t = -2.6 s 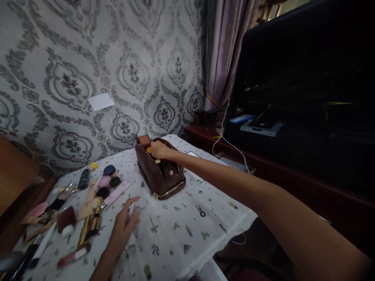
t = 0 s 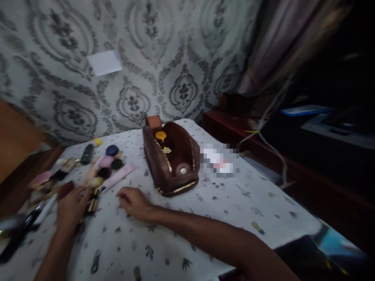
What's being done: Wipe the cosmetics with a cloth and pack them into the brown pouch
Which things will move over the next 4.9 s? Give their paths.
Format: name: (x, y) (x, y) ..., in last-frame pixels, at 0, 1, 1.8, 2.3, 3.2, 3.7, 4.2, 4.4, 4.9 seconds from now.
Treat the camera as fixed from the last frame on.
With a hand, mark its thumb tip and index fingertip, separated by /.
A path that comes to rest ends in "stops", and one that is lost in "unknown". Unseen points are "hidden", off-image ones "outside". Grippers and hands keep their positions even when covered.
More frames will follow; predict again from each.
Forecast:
white wiping cloth: hidden (85, 183) outside (25, 208) (96, 216) (101, 207) (105, 199) (105, 199) (110, 201)
frosted jar with gold lid: (7, 227) (7, 227) hidden hidden (112, 209) (122, 206) (119, 201) (119, 202) (124, 197)
right hand: (121, 201)/(114, 199) (112, 208)/(112, 206) (111, 209)/(112, 207) (112, 211)/(111, 210) (103, 233)/(107, 190) (109, 219)/(110, 201) (109, 220)/(114, 196) (110, 217)/(113, 197) (108, 210)/(114, 194)

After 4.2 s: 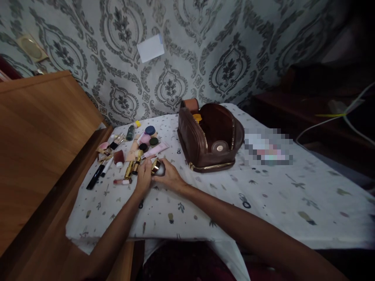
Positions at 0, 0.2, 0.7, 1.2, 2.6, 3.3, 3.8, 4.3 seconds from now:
white wiping cloth: (150, 162) (151, 162) (155, 163) (148, 167) (148, 164) (153, 166) (149, 166) (145, 168)
left hand: (149, 159)/(156, 156) (152, 161)/(159, 158) (153, 161)/(159, 158) (160, 166)/(156, 154) (156, 164)/(155, 155) (151, 161)/(157, 154) (161, 169)/(155, 156) (156, 171)/(154, 158)
right hand: (152, 177)/(155, 163) (153, 176)/(155, 163) (153, 169)/(156, 161) (153, 174)/(157, 152) (157, 174)/(157, 157) (154, 170)/(159, 158) (155, 172)/(159, 156) (160, 158)/(156, 155)

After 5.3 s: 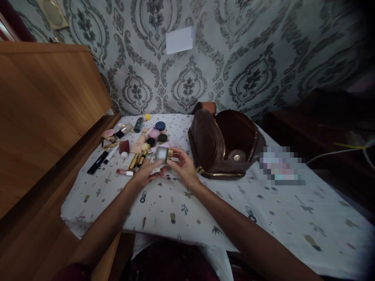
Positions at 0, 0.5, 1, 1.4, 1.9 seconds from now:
white wiping cloth: (156, 168) (157, 166) (155, 161) (149, 161) (154, 162)
frosted jar with gold lid: (164, 155) (166, 154) (170, 158) (160, 162) (165, 158)
left hand: (164, 160)/(164, 162) (160, 154)/(160, 165) (151, 150)/(154, 154) (150, 151)/(151, 152) (155, 152)/(158, 149)

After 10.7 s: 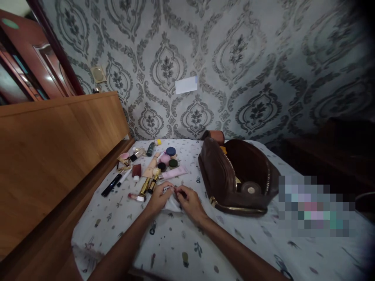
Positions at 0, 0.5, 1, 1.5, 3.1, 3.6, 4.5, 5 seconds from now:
white wiping cloth: (172, 201) (172, 201) (170, 196) (138, 178) hidden hidden hidden (177, 203)
round pink compact: (124, 156) (124, 156) (124, 156) (124, 156) hidden hidden hidden (177, 197)
left hand: (174, 188)/(175, 190) (174, 188)/(175, 190) (168, 184)/(170, 186) (137, 169)/(140, 170) unknown
right hand: (178, 193)/(175, 195) (177, 193)/(174, 195) (177, 193)/(173, 194) (178, 193)/(174, 194) (179, 197)/(173, 193) (179, 197)/(173, 193) (196, 190)/(188, 192) (193, 194)/(181, 196)

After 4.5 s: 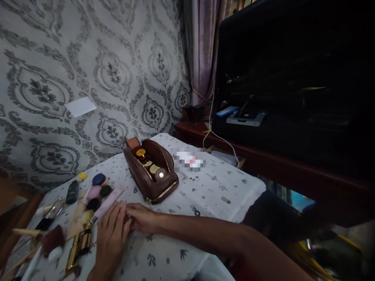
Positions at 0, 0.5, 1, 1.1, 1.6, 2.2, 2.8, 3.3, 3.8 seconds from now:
white wiping cloth: hidden (113, 236) (110, 240) (111, 241) (110, 246) (112, 242) (119, 214) (111, 217) (109, 218)
round pink compact: hidden (117, 224) (114, 224) (117, 222) (123, 221) (113, 223) (121, 200) (108, 211) (104, 226)
left hand: (125, 218)/(125, 202) (109, 212)/(116, 206) (102, 213)/(108, 215) (107, 209)/(111, 215) (122, 206)/(122, 210) (103, 206)/(113, 206) (115, 210)/(111, 197) (110, 214)/(105, 200) (111, 213)/(113, 203)
right hand: (123, 208)/(122, 213) (120, 216)/(116, 224) (121, 212)/(115, 221) (115, 227)/(118, 219) (119, 235)/(121, 226) (113, 229)/(113, 216) (125, 200)/(125, 200) (118, 207)/(121, 210) (115, 214)/(117, 216)

